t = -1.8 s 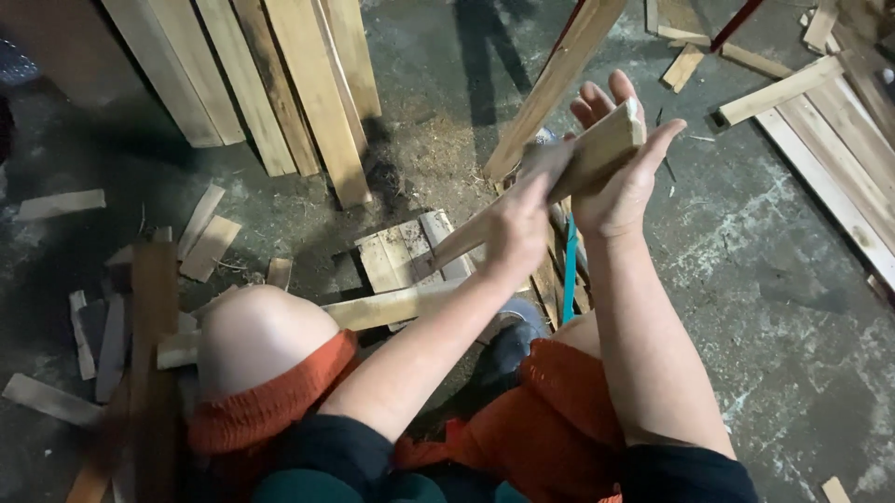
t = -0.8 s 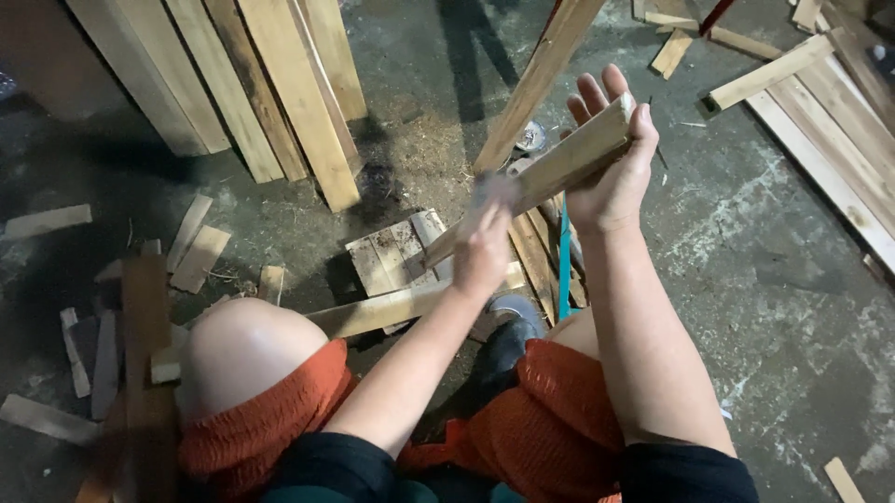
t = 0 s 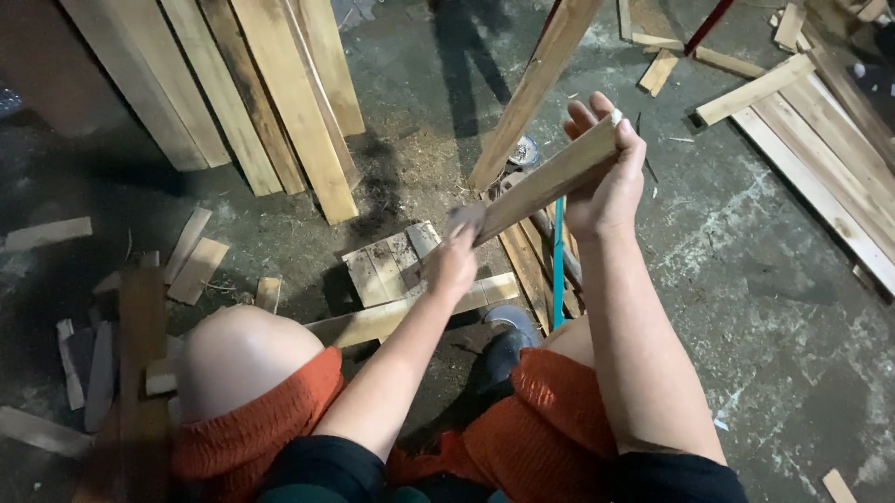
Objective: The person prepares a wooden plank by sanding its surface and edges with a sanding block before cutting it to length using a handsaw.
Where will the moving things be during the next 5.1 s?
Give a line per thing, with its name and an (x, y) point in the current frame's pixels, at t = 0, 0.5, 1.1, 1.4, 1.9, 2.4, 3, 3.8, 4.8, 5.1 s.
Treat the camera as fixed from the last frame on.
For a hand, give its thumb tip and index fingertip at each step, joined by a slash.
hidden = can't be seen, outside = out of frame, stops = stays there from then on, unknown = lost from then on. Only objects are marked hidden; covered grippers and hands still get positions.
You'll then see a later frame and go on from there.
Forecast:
pale wooden plank: (531, 193) (517, 189) (514, 187) (518, 189) (519, 180) (518, 182) (522, 185) (450, 215) (268, 160) (282, 169)
sandpaper sheet: (467, 219) (484, 201) (481, 202) (454, 224) (495, 191) (453, 226) (432, 251) (449, 132) (302, 133) (398, 231)
left hand: (463, 241)/(471, 224) (476, 224)/(491, 203) (467, 227)/(484, 214) (454, 235)/(462, 221) (491, 216)/(506, 195) (457, 240)/(466, 218) (428, 259)/(440, 238) (419, 123)/(416, 84) (234, 103)/(260, 44) (205, 89)/(222, 31)
right hand: (626, 127)/(594, 96) (610, 123)/(575, 94) (605, 121)/(567, 92) (617, 120)/(578, 96) (611, 113)/(566, 95) (620, 112)/(569, 97) (640, 123)/(562, 95) (467, 145)/(473, 115) (305, 190)/(288, 154) (391, 249)/(391, 239)

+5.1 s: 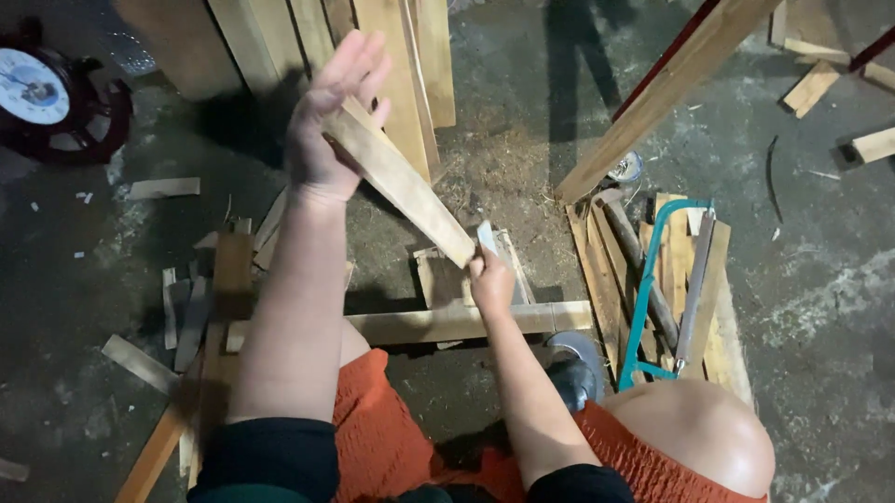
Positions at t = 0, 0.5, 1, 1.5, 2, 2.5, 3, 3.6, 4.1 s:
pale wooden plank: (399, 182) (396, 180) (401, 188) (457, 246) (408, 198) (402, 194) (401, 194) (404, 188) (399, 185)
sandpaper sheet: (485, 240) (428, 201) (447, 212) (429, 168) (492, 256) (462, 223) (510, 254) (518, 270) (511, 276)
left hand: (342, 98)/(360, 32) (335, 87)/(359, 56) (342, 94)/(366, 63) (382, 112)/(409, 81) (340, 99)/(361, 64) (331, 89)/(351, 62) (323, 91)/(343, 93) (325, 85)/(351, 83) (322, 84)/(347, 83)
right hand: (476, 259)/(476, 247) (409, 243)/(406, 204) (415, 256)/(422, 207) (388, 213)/(391, 161) (487, 272)/(487, 253) (447, 254)/(448, 215) (502, 269)/(514, 247) (471, 257)/(470, 231) (461, 256)/(454, 231)

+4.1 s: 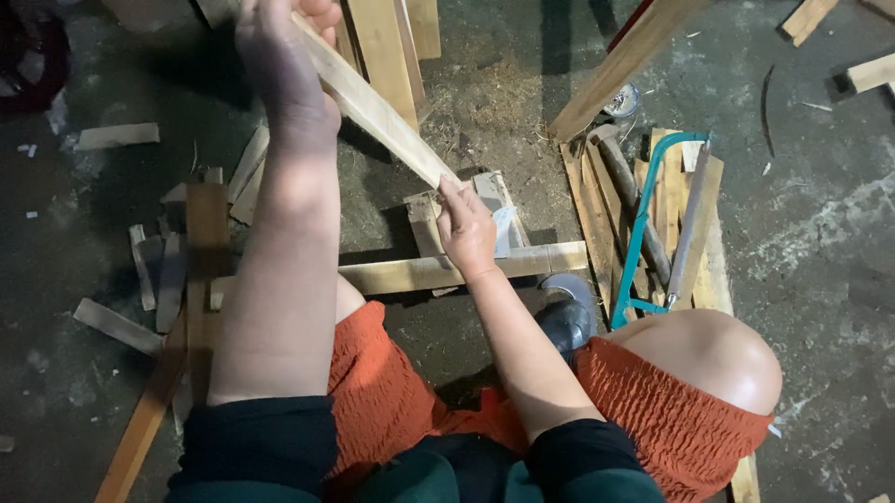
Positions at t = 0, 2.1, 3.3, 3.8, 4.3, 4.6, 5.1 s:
pale wooden plank: (380, 123) (356, 145) (384, 153) (383, 151) (388, 145) (387, 143) (377, 144)
long-handled knife: hidden (578, 397) (482, 263) (410, 243) (410, 243) (412, 242) (425, 237)
left hand: outside (246, 44)/(269, 31) (290, 38)/(290, 17) (272, 41)/(274, 17) (279, 43)/(278, 10) (274, 40)/(273, 8) (265, 38)/(263, 8)
right hand: (449, 207)/(441, 180) (576, 404)/(584, 399) (464, 218)/(467, 199) (405, 236)/(415, 232) (405, 238)/(416, 236) (407, 238)/(419, 238) (423, 232)/(429, 236)

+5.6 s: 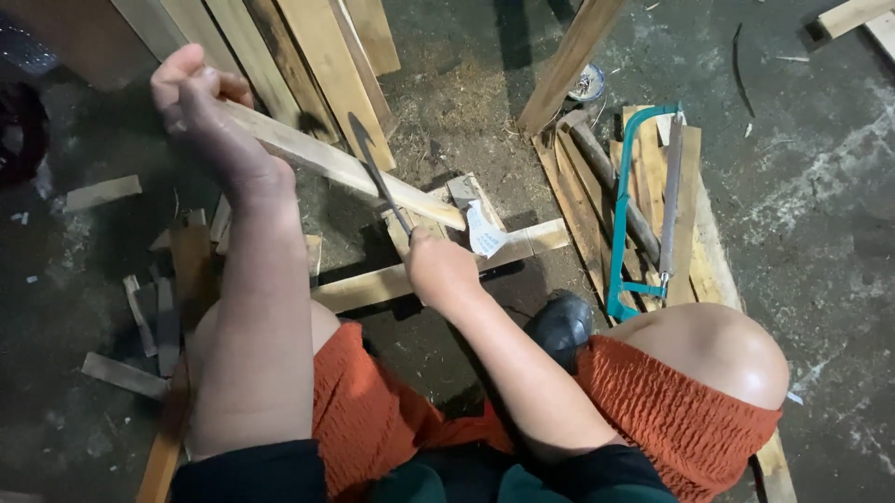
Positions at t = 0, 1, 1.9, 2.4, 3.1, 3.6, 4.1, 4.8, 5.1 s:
long-handled knife: (424, 254) (418, 257) (407, 261) (424, 259) (423, 261) (421, 261) (409, 264) (428, 262) (441, 262)
right hand: (418, 248)/(426, 252) (417, 253)/(421, 258) (406, 259)/(413, 253) (418, 254)/(427, 257) (422, 252)/(426, 256) (419, 251)/(425, 254) (411, 261)/(417, 260) (422, 256)/(431, 259) (439, 253)/(442, 256)

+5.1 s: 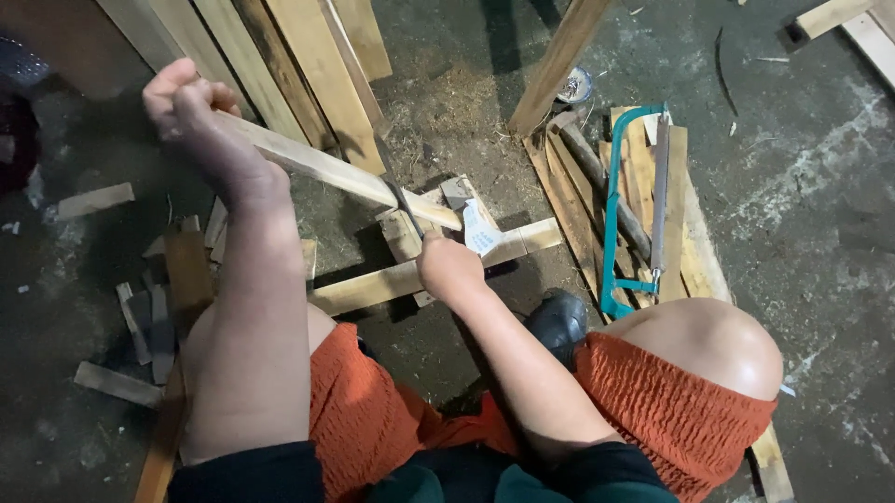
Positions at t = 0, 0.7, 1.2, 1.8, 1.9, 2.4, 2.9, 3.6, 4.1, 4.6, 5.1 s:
long-handled knife: (435, 261) (437, 262) (467, 263) (433, 270) (419, 276) (427, 275) (431, 271) (435, 269) (432, 271) (439, 267) (444, 268)
left hand: (205, 96)/(196, 67) (230, 81)/(227, 54) (229, 86)/(225, 60) (215, 83)/(209, 56) (217, 84)/(207, 58) (211, 86)/(197, 54) (210, 95)/(190, 64) (209, 91)/(193, 65) (212, 90)/(195, 60) (220, 97)/(213, 64) (230, 91)/(226, 61)
right hand: (433, 251)/(436, 255) (418, 224)/(409, 202) (444, 214)/(440, 190) (407, 226)/(402, 246) (394, 234)/(404, 263) (406, 234)/(396, 256) (411, 236)/(406, 258) (418, 232)/(408, 255) (412, 235)/(410, 257) (417, 223)/(414, 205) (420, 224)/(414, 203)

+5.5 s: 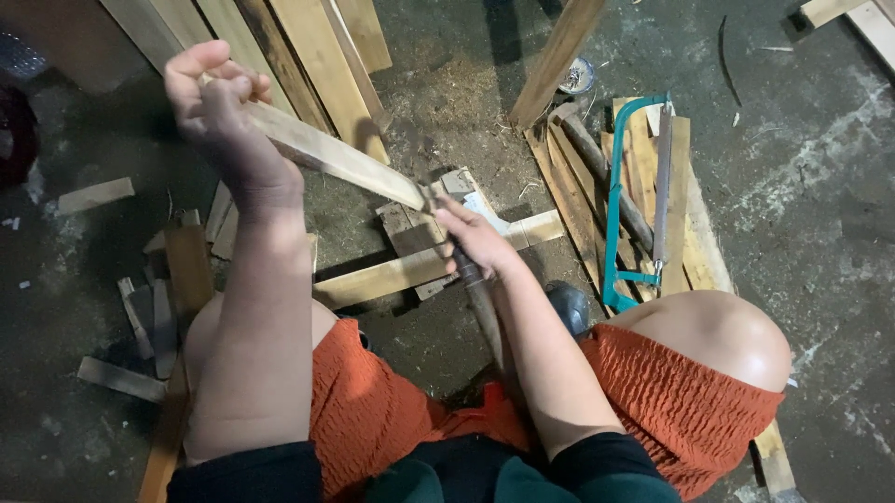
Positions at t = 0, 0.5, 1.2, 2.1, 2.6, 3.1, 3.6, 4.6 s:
pale wooden plank: (344, 163) (341, 153) (335, 160) (327, 162) stops
long-handled knife: (466, 265) (512, 265) (427, 265) (438, 262) (436, 264) (437, 266) (450, 265) (423, 268)
left hand: (236, 86)/(226, 54) (236, 70)/(225, 22) (206, 76)/(191, 40) (196, 85)/(173, 51) (194, 83)/(172, 50) (192, 86)/(168, 51) (203, 79)/(189, 31) (190, 82)/(173, 43)
right hand: (439, 212)/(431, 191) (497, 207)/(506, 185) (406, 229)/(421, 202) (423, 229)/(434, 214) (422, 229)/(428, 216) (419, 229)/(430, 213) (435, 231)/(442, 209) (403, 230)/(405, 207)

